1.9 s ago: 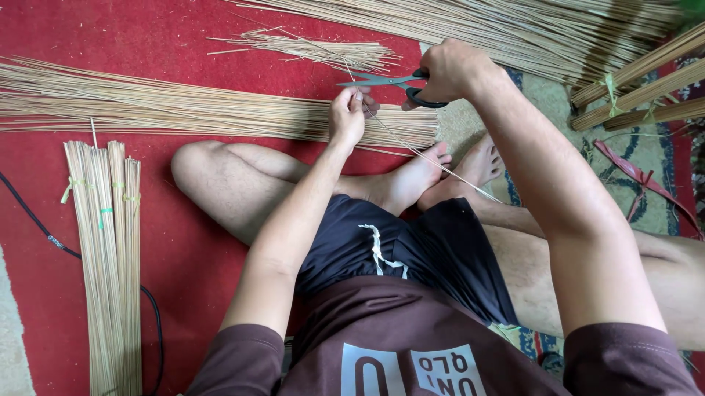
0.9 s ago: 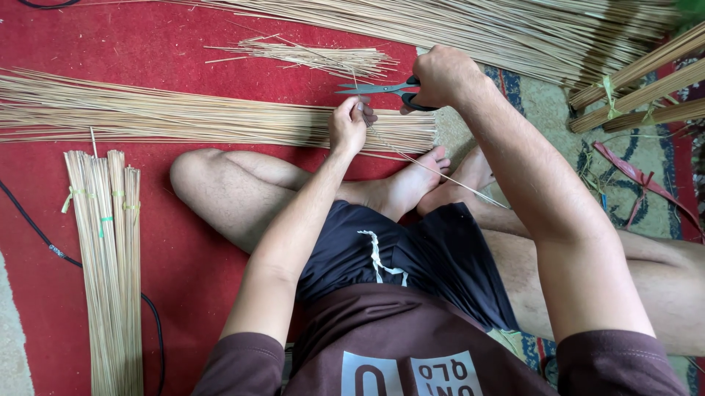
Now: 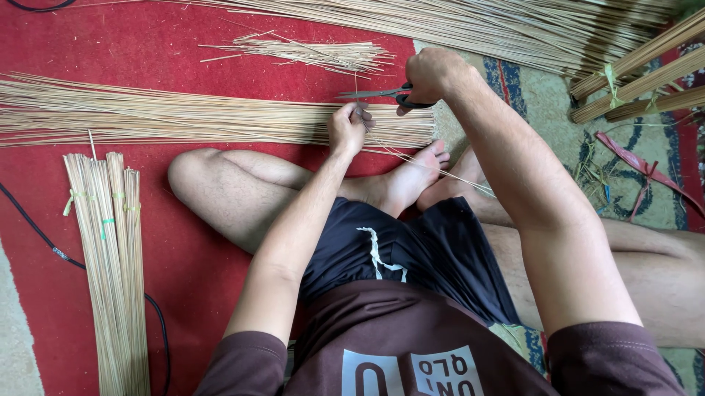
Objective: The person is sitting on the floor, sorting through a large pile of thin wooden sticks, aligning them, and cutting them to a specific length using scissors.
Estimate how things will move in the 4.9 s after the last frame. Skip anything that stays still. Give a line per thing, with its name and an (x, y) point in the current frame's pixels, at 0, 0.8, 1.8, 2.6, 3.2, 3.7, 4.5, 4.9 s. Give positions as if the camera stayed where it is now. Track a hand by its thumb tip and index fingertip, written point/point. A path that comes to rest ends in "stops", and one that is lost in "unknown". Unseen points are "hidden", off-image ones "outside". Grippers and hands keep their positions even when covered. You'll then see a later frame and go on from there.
black-handled scissors: (392, 92) (424, 70) (439, 93) (448, 111) stops
pair of thin wooden sticks: (403, 155) (402, 151) (397, 142) (345, 130) (407, 136) (384, 123) (337, 119) (293, 115)
left hand: (357, 117)/(367, 109) (356, 112)/(364, 107) (340, 103)/(347, 96) (327, 111)/(333, 98) (290, 111)/(293, 98) (273, 112)/(276, 102) (294, 113)/(296, 106) (307, 115)/(310, 109)
right hand: (400, 115)/(428, 97) (435, 96)/(453, 85) (453, 104)/(458, 93) (356, 142)/(356, 150) (373, 136)/(373, 144) (382, 130)/(387, 136) (375, 132)/(378, 138) (374, 134)/(375, 138)

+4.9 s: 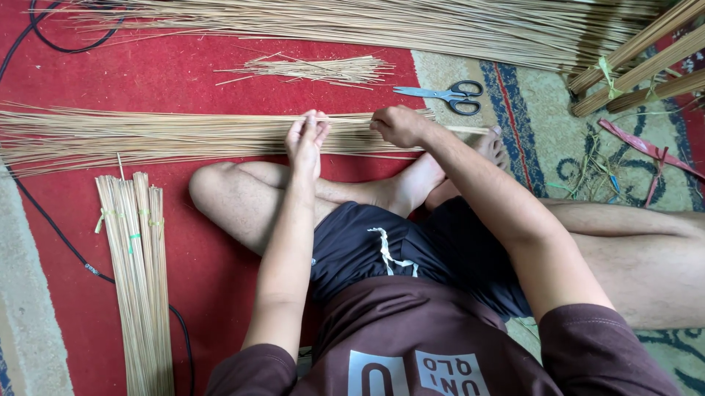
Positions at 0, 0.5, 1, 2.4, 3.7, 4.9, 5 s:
pair of thin wooden sticks: (297, 118) (250, 104) (262, 125) (261, 124) hidden hidden hidden
left hand: (311, 117)/(313, 111) (341, 124)/(339, 121) (350, 114)/(355, 116) (342, 129)/(340, 127) (375, 149)/(370, 116) (385, 143)/(376, 111) (386, 126)/(374, 95)
right hand: (375, 127)/(376, 132) (401, 112)/(400, 117) (427, 109)/(419, 108) (436, 126)/(435, 120) (443, 125)/(440, 124) (434, 97)/(438, 99) (433, 88)/(436, 89)

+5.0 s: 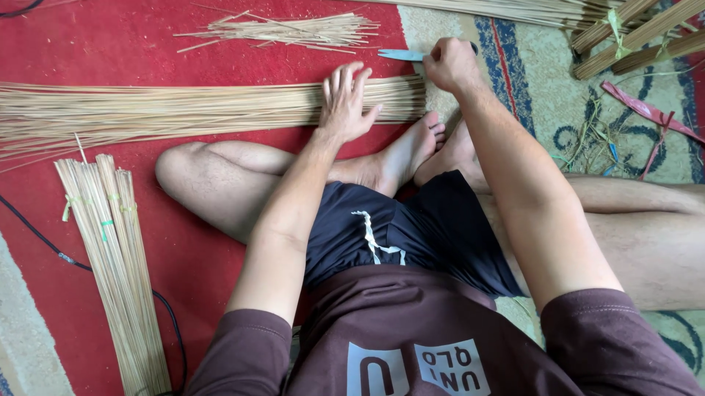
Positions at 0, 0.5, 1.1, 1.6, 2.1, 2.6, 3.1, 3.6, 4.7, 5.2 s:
thin wooden stick: hidden hidden hidden (341, 27) (302, 70) (267, 79) (222, 87) (220, 78) (238, 91) hidden
left hand: (379, 103)/(365, 68) (353, 52)/(337, 27) (353, 71)/(342, 53) (366, 63)/(370, 30) (337, 70)/(338, 68) (373, 76)/(370, 74) (354, 80)/(351, 77) (345, 79)/(346, 79) (319, 91)/(327, 81) (318, 92)/(325, 84)
right hand: (432, 58)/(435, 60) (415, 9)/outside (427, 30)/(434, 7) (416, 32)/(414, 32) (417, 70)/(418, 67) (391, 76)/(392, 71) (436, 76)/(439, 72) (439, 82)/(439, 77) (435, 82)/(428, 76) (431, 88)/(428, 82)

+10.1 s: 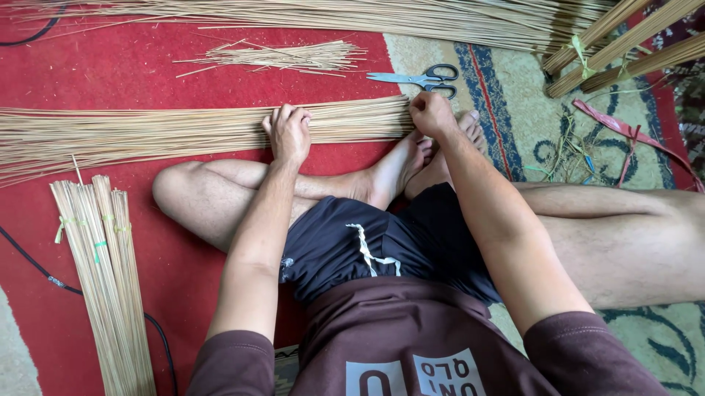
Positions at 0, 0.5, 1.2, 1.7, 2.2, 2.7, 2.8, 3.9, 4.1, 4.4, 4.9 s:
left hand: (308, 120)/(309, 117) (308, 121)/(310, 118) (309, 124)/(310, 114) (313, 131)/(307, 111) (312, 131)/(304, 110) (341, 152)/(329, 109) (341, 150)/(331, 110) (337, 121)/(326, 90) (328, 79)/(323, 57) (328, 46)/(324, 37) (317, 21)/(317, 13)
right hand: (412, 110)/(412, 109) (412, 109)/(410, 112) (422, 105)/(414, 101) (422, 110)/(410, 102) (427, 110)/(416, 107) (424, 110)/(415, 109) (424, 110)/(415, 109) (428, 84)/(423, 83) (415, 46)/(413, 43) (403, 22)/(403, 18) (384, 7)/(385, 3)

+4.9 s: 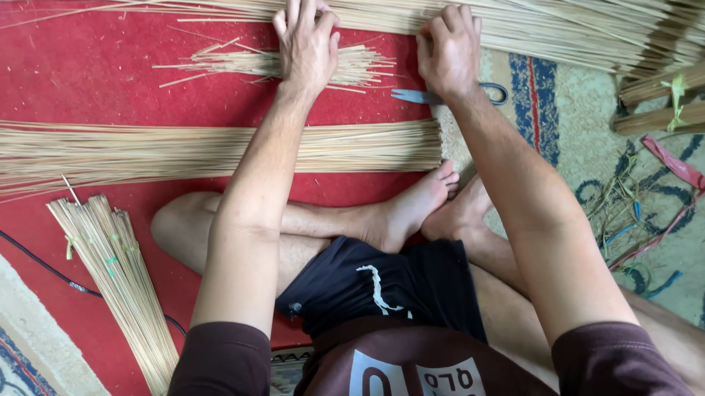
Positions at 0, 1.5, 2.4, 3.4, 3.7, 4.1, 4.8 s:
thin wooden stick: hidden (350, 170) (240, 179) (215, 162) hidden hidden hidden
left hand: (334, 35)/(335, 28) (333, 169)/(330, 167) (344, 168)/(341, 165) (295, 155)/(297, 147) (295, 153)/(298, 151) (292, 149)/(294, 148) (290, 145)/(295, 144)
right hand: (423, 34)/(424, 32) (424, 172)/(427, 169) (361, 175)/(366, 175) (426, 164)/(430, 160) (426, 163)/(429, 159) (430, 170)/(428, 158) (426, 173)/(421, 164)

